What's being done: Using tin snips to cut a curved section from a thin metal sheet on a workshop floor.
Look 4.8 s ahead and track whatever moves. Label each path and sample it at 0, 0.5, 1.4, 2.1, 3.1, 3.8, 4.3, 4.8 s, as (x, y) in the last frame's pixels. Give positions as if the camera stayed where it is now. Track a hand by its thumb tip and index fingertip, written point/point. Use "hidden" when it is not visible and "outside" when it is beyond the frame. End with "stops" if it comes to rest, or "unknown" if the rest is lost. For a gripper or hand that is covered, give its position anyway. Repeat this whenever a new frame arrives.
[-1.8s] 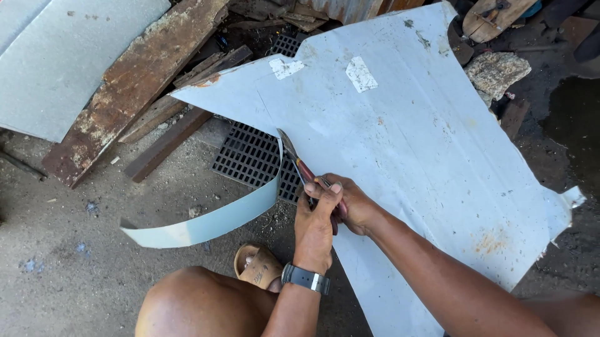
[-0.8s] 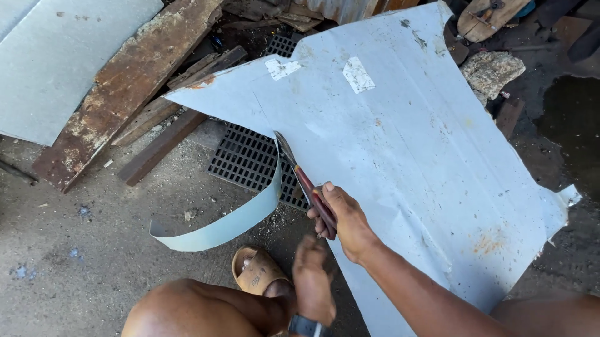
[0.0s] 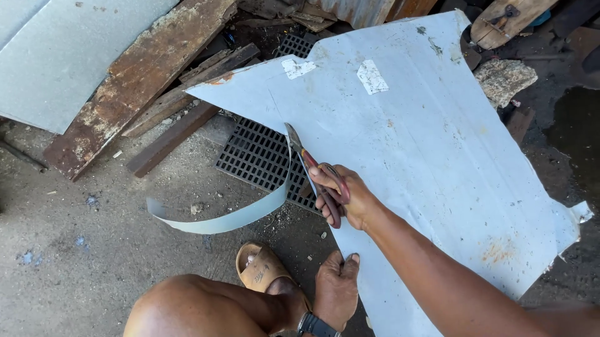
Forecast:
left hand: (355, 256)/(345, 274) (329, 248)/(338, 242) (212, 175)/(220, 175) (203, 135)/(220, 153) (341, 177)/(322, 186) (339, 188)/(318, 192) (321, 243)/(326, 241) (343, 244)/(352, 247)
right hand: (310, 170)/(319, 178) (307, 186)/(315, 185) (324, 182)/(324, 190) (302, 184)/(310, 191) (346, 160)/(317, 190) (341, 177)/(319, 192) (339, 179)/(324, 199) (349, 189)/(326, 193)

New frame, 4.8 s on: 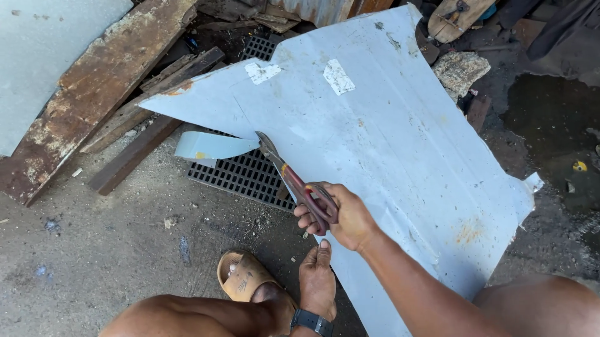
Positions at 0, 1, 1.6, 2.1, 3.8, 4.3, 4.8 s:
red-handled tin snips: (292, 179) (287, 168) (285, 169) (282, 167) (286, 172) stops
left hand: (324, 241)/(333, 244) (328, 243)/(332, 262) (327, 240)/(323, 263) (314, 171)/(300, 179) (315, 306)/(338, 276) unknown
right hand: (325, 187)/(303, 193) (291, 174)/(290, 176) (281, 177)/(289, 180) (287, 173)/(292, 182) (313, 175)/(295, 184) (312, 169)/(294, 182) (307, 172)/(294, 183)

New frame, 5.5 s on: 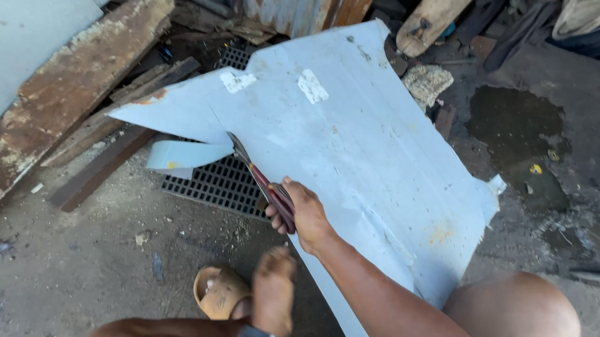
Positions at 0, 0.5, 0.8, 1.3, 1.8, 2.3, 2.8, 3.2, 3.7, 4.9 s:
red-handled tin snips: (262, 181) (259, 177) (254, 174) (255, 172) (251, 176) (251, 173) (251, 175) (253, 173) (254, 178) (258, 178)
left hand: (286, 261)/(289, 248) (309, 250)/(309, 262) (311, 250)/(312, 260) (312, 249)/(313, 251) (300, 244)/(297, 252) (266, 177)/(263, 186) (275, 178)/(257, 185) (281, 182)/(260, 182) (284, 247)/(274, 219) (315, 247)/(318, 245)
right hand: (287, 178)/(269, 191) (273, 195)/(269, 190) (258, 181)/(260, 184) (251, 174)/(261, 182) (246, 186)/(257, 185) (256, 186)/(261, 188) (270, 160)/(259, 188) (285, 174)/(271, 184) (273, 174)/(266, 193) (262, 188)/(268, 182)

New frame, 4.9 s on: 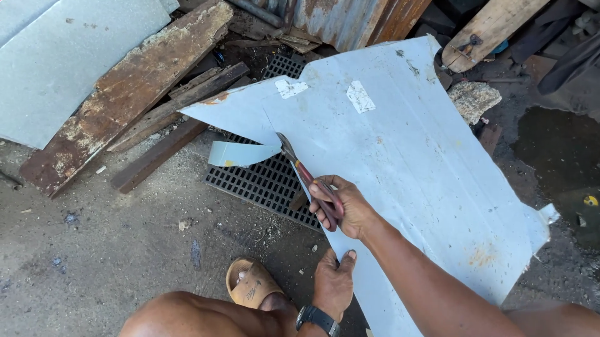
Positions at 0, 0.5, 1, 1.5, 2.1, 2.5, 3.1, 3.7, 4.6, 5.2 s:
red-handled tin snips: (307, 178) (300, 167) (300, 164) (302, 162) (301, 164) (306, 168) (312, 155) (306, 161) (299, 157) (300, 157)
left hand: (351, 251)/(353, 250) (350, 249)/(346, 257) (330, 164)/(310, 171) (332, 162)/(305, 171) (330, 174)/(301, 171) (335, 239)/(326, 213) (346, 240)/(348, 234) (346, 239)/(348, 231) (324, 159)/(308, 170) (333, 161)/(307, 168)
right hand: (311, 188)/(314, 183) (295, 173)/(302, 177) (301, 164)/(302, 177) (329, 141)/(310, 180) (331, 168)/(308, 180) (332, 160)/(309, 187) (316, 146)/(309, 163) (307, 156)/(302, 174) (295, 162)/(302, 172) (327, 153)/(318, 176)

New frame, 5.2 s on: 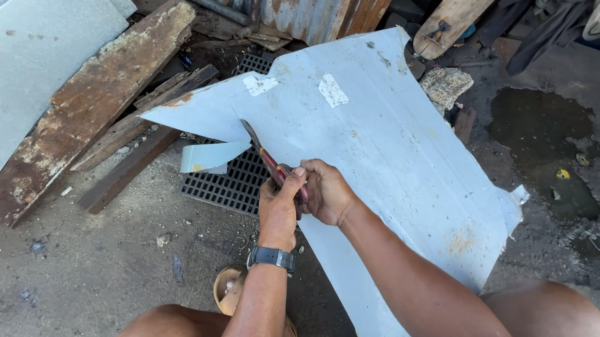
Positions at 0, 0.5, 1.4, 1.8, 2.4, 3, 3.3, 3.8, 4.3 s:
left hand: (304, 166)/(281, 174) (302, 172)/(278, 175) (324, 236)/(325, 248) (323, 237)/(330, 238) (326, 237)/(333, 242) (314, 231)/(315, 226) (286, 158)/(280, 176) (297, 155)/(267, 169) (296, 167)/(266, 170)
right hand: (298, 158)/(291, 182) (299, 152)/(280, 173) (296, 151)/(279, 174) (302, 150)/(281, 160) (283, 165)/(275, 171) (268, 168)/(273, 170) (271, 162)/(274, 173) (297, 133)/(283, 168) (298, 155)/(286, 169)

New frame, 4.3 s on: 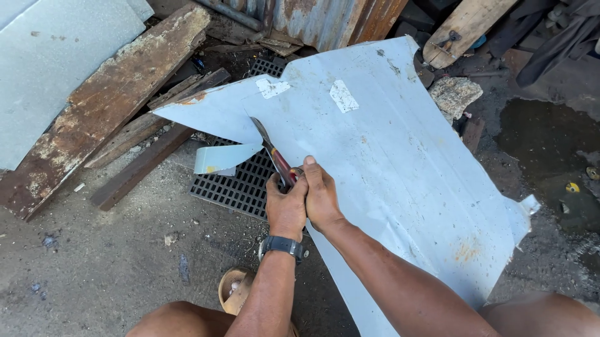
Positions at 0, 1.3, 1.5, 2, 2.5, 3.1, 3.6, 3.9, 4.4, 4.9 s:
red-handled tin snips: (280, 162) (288, 160) (286, 160) (282, 156) (278, 153) (282, 153) (278, 153) (283, 158) (289, 143) (289, 156)
left hand: (306, 168)/(275, 170) (319, 225)/(329, 232) (319, 227)/(327, 222) (322, 227)/(330, 222) (296, 149)/(283, 166) (310, 145)/(276, 164) (304, 158)/(277, 167) (295, 192)/(287, 190) (316, 222)/(323, 232) (316, 222)/(324, 221)
right hand: (308, 157)/(294, 169) (300, 166)/(292, 163) (296, 156)/(281, 159) (279, 153)/(280, 157) (283, 158)/(286, 165) (312, 132)/(290, 160) (308, 151)/(292, 163) (302, 151)/(289, 167) (309, 115)/(295, 138) (317, 146)/(296, 164)

